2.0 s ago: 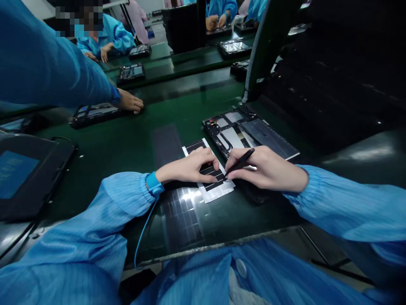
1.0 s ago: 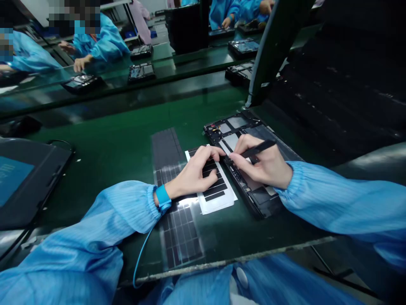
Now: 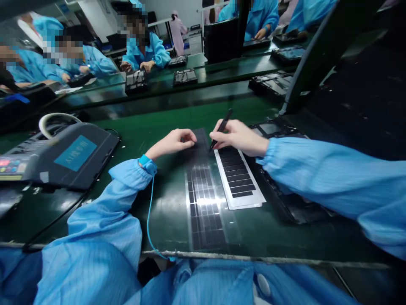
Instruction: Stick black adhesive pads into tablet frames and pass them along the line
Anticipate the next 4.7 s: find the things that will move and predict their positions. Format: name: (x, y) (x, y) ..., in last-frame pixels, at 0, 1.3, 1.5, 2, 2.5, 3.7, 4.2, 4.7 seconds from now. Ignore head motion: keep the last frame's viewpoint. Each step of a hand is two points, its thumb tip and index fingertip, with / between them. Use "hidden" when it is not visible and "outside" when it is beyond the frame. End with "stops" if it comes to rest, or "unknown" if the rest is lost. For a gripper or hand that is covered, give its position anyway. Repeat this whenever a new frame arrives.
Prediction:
black tweezers: (221, 130) (267, 106) (265, 133) (264, 132) (263, 132) hidden hidden (277, 134)
open black tablet frame: (295, 174) (295, 174) (295, 174) (295, 174) (295, 174) (290, 171) (274, 136) (161, 110)
left hand: (198, 146)/(199, 145) (208, 137)/(202, 143) (244, 165)/(238, 163) (246, 178)/(243, 174) (246, 179)/(251, 183) (262, 149)/(245, 164) (240, 103)/(230, 108) (162, 105)/(160, 107)
right hand: (208, 135)/(216, 135) (248, 109)/(258, 119) (252, 137)/(259, 143) (253, 134)/(259, 142) (254, 134)/(258, 140) unknown

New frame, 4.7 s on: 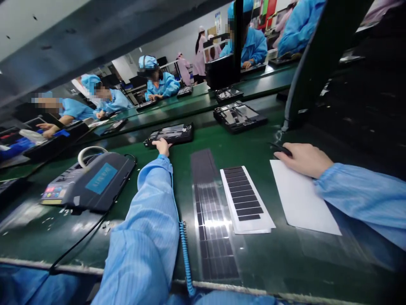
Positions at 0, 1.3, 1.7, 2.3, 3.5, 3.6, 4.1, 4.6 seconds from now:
black tweezers: (282, 151) hidden hidden (286, 203) (297, 170) (297, 171) (223, 147) (218, 154)
open black tablet frame: (170, 136) (142, 139) stops
open black tablet frame: (240, 116) hidden (297, 187) stops
left hand: (172, 131)/(170, 132) (242, 206)/(243, 185) (247, 210)/(252, 194) (256, 225)/(259, 211) (255, 184)/(259, 179) (255, 187)/(263, 183) (211, 161)/(212, 162) (211, 169)/(212, 167)

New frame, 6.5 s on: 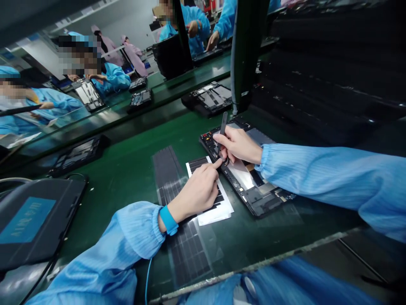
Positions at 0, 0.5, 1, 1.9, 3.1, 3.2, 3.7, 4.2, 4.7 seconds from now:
black tweezers: (223, 131) (222, 132) (251, 117) (235, 134) (201, 100) (201, 97) (248, 115) (256, 124) (262, 130)
open black tablet frame: (247, 169) (247, 169) (254, 163) (118, 133) (104, 146) stops
open black tablet frame: (208, 97) (208, 97) (208, 97) (208, 97) (179, 110) (179, 108) (212, 136) (240, 152) (259, 163)
white sheet of black adhesive pads: (209, 190) (209, 190) (209, 190) (209, 190) (209, 190) (209, 190) (209, 190) (200, 196) (206, 196)
left hand: (214, 183)/(219, 186) (221, 192)/(229, 176) (224, 156)/(210, 173) (117, 130)/(121, 128) (177, 122)/(169, 122) (174, 117)/(167, 118) (196, 150)/(187, 147) (199, 202)/(194, 187) (214, 170)/(212, 165)
right hand: (214, 137)/(219, 141) (213, 137)/(221, 142) (246, 123)/(257, 127) (232, 139)/(238, 140) (197, 103)/(200, 106) (198, 101)/(201, 102) (233, 124)/(247, 132) unknown

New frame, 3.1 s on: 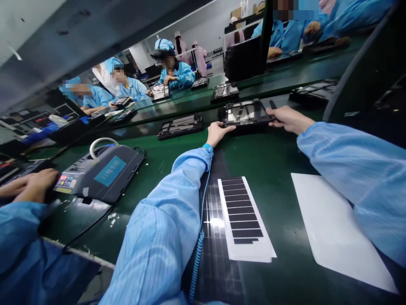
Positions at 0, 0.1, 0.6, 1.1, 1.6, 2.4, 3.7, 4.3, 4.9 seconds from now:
black tweezers: (274, 108) (277, 106) (371, 145) (373, 159) (375, 170) (305, 234) (319, 138) (225, 159) (260, 121)
open black tablet frame: (246, 114) (248, 113) (293, 155) (320, 186) (342, 210) (328, 216) stops
white sheet of black adhesive pads: (243, 216) (243, 216) (243, 216) (243, 211) (253, 218) (252, 213) (252, 218) stops
left hand: (236, 126)/(226, 124) (235, 121)/(225, 120) (263, 165)/(249, 158) (246, 222)/(241, 202) (274, 195)/(271, 187) (257, 231)/(252, 213) (261, 200)/(277, 202) (216, 173)/(219, 165) unknown
right hand: (267, 111)/(270, 115) (270, 109)/(274, 110) (333, 150)/(357, 167) unknown

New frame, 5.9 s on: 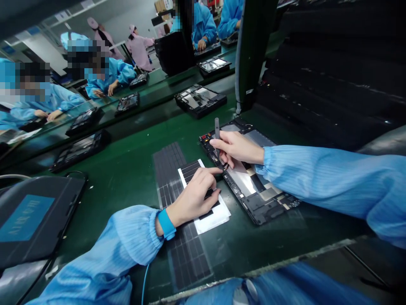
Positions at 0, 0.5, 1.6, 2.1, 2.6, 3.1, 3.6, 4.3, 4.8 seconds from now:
black tweezers: (217, 137) (219, 135) (256, 114) (242, 138) (227, 119) (196, 105) (307, 119) (252, 206) (254, 203)
open black tablet frame: (249, 174) (249, 174) (264, 168) (164, 149) (109, 139) (97, 148) stops
open black tablet frame: (200, 100) (200, 100) (200, 100) (200, 100) (200, 100) (171, 112) (244, 136) (249, 168) (249, 168)
white sheet of black adhesive pads: (204, 195) (204, 195) (204, 195) (204, 195) (204, 195) (204, 195) (204, 195) (215, 197) (214, 197)
left hand: (217, 189)/(214, 194) (217, 191)/(220, 196) (232, 154)/(218, 164) unknown
right hand: (210, 142)/(218, 148) (212, 142)/(216, 145) (250, 120)/(260, 130) (236, 140)/(242, 141) (218, 130)/(225, 131) (189, 102)/(191, 108) (289, 132)/(318, 139) (233, 220)/(234, 216) (234, 218)/(236, 213)

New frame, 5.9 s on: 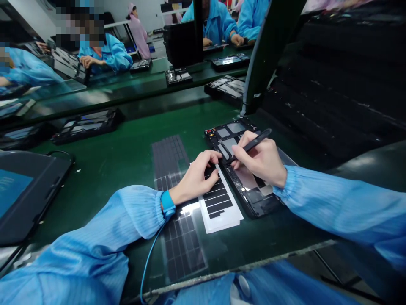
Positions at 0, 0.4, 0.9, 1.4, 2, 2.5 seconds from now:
black tweezers: (250, 145) (270, 125) (191, 138) (193, 136) (226, 134) (229, 131)
left hand: (216, 172)/(219, 167) (215, 176)/(224, 181) (183, 158)/(180, 155) (185, 157)/(180, 156) (221, 177)/(213, 172) (221, 180)/(216, 179)
right hand: (231, 149)/(242, 155) (236, 133)/(244, 137) (182, 146)/(187, 147) (182, 139)/(188, 142) (213, 137)/(222, 142) (216, 134)/(224, 139)

